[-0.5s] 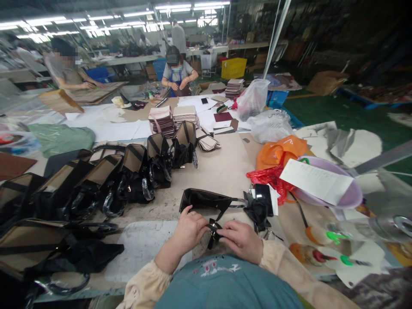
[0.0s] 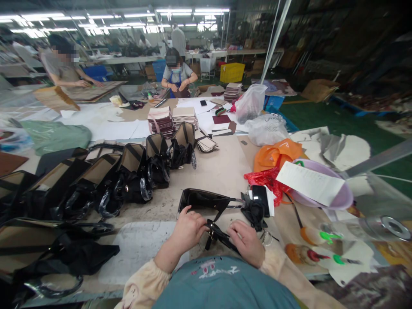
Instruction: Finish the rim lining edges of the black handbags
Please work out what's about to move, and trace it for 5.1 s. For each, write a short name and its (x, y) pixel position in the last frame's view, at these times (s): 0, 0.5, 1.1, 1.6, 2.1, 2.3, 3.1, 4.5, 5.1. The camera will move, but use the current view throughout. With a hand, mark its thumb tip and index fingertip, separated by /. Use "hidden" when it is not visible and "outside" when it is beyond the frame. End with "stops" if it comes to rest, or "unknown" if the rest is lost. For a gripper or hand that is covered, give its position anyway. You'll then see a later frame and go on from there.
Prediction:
black handbag shell with straps and gold clasp: (207, 216) (212, 214) (213, 211) (213, 211) (212, 210) (211, 210) (209, 209) stops
left hand: (209, 227)/(206, 227) (211, 223)/(211, 221) (213, 199)/(212, 199) (212, 194)/(211, 197) (212, 194)/(211, 197) (212, 193)/(211, 196) (212, 192)/(211, 195) (208, 192)/(205, 193) (202, 185)/(200, 189)
right hand: (230, 229)/(230, 236) (250, 222)/(249, 208) (222, 200)/(221, 192) (221, 196)/(220, 194) (222, 195)/(222, 197) (222, 198)/(221, 193) (219, 193)/(218, 194) (217, 189)/(219, 194) (217, 188)/(220, 193)

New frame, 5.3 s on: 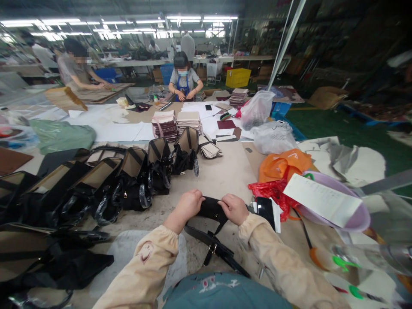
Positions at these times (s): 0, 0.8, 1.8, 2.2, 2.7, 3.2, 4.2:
left hand: (204, 198)/(201, 201) (204, 198)/(201, 201) (203, 197)/(201, 200) (202, 197)/(201, 200) (203, 195)/(202, 196) (205, 186)/(204, 186) (202, 195)/(200, 197)
right hand: (220, 201)/(223, 207) (215, 202)/(218, 205) (213, 199)/(210, 199) (211, 199)/(207, 199) (220, 197)/(217, 199) (220, 189)/(218, 190) (216, 202)/(213, 199)

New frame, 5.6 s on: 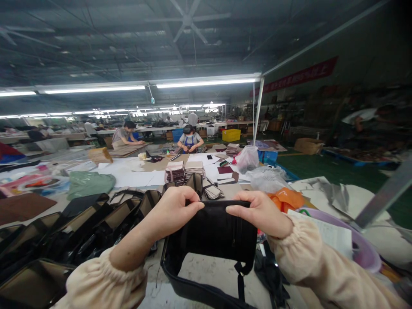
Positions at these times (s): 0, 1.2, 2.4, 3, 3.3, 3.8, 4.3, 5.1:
black handbag shell with straps and gold clasp: (211, 245) (218, 279) (216, 269) (215, 266) (215, 268) (216, 267) (216, 268) (213, 270)
left hand: (201, 204)/(197, 210) (213, 250)/(213, 255) (206, 247)/(204, 244) (203, 239)/(201, 243) stops
right hand: (228, 208)/(234, 213) (229, 255)/(232, 260) (216, 243)/(219, 247) (216, 241)/(220, 247) (216, 242)/(220, 247) (217, 242)/(221, 247) (216, 242)/(220, 248) (210, 243)/(215, 246)

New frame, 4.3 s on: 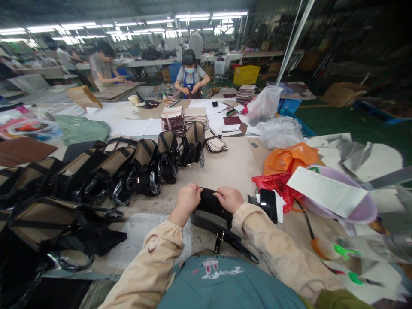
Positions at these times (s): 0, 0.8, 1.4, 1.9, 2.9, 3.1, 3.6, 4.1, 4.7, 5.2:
left hand: (201, 189)/(198, 192) (199, 188)/(197, 191) (200, 189)/(198, 192) (199, 188)/(198, 192) (188, 196)/(196, 180) (201, 199)/(205, 187) (204, 188)/(201, 190) (205, 186)/(202, 188) (204, 186)/(200, 188) (202, 188)/(201, 189)
right hand: (215, 193)/(218, 197) (208, 193)/(213, 196) (208, 193)/(212, 196) (206, 194)/(212, 196) (212, 194)/(215, 197) (211, 194)/(214, 196) (212, 193)/(215, 196) (212, 193)/(216, 196) (209, 193)/(215, 197) (207, 186)/(211, 190)

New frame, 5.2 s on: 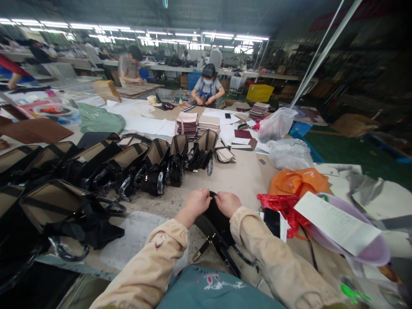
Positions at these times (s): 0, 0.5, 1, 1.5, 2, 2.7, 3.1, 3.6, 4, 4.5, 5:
black handbag shell with straps and gold clasp: (215, 221) (213, 221) (212, 220) (210, 214) (200, 219) (205, 216) stops
left hand: (210, 197)/(208, 198) (208, 195)/(207, 198) (208, 195)/(206, 192) (193, 200)/(195, 194) (188, 196)/(194, 190) (196, 198)/(205, 191) (204, 197)/(208, 196) (208, 194)/(204, 196) (207, 195)/(205, 197) (202, 196)/(206, 187) (199, 194)/(201, 196)
right hand: (216, 196)/(218, 200) (214, 195)/(215, 198) (214, 194)/(216, 197) (214, 195)/(216, 197) (210, 199)/(212, 201) (212, 196)/(215, 200) (212, 196)/(214, 200) (219, 216)/(222, 222) stops

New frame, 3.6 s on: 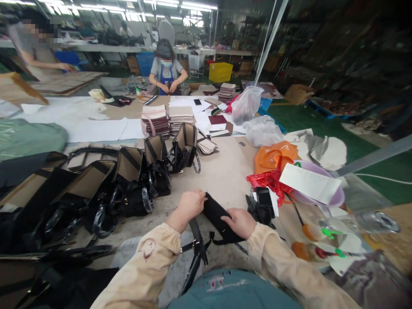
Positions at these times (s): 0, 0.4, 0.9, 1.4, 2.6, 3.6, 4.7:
black handbag shell with straps and gold clasp: (211, 221) (211, 221) (210, 221) (208, 221) (208, 217) (200, 220) (202, 218)
left hand: (207, 199)/(203, 201) (207, 200)/(204, 201) (201, 201)/(202, 190) (197, 201)/(200, 201) (203, 198)/(200, 201) (191, 205)/(191, 196) (193, 203)/(196, 193)
right hand: (224, 216)/(228, 220) (225, 214)/(229, 219) (226, 214)/(229, 218) (225, 214)/(228, 218) (210, 195)/(212, 197) (204, 204)/(203, 206) (203, 204)/(203, 203)

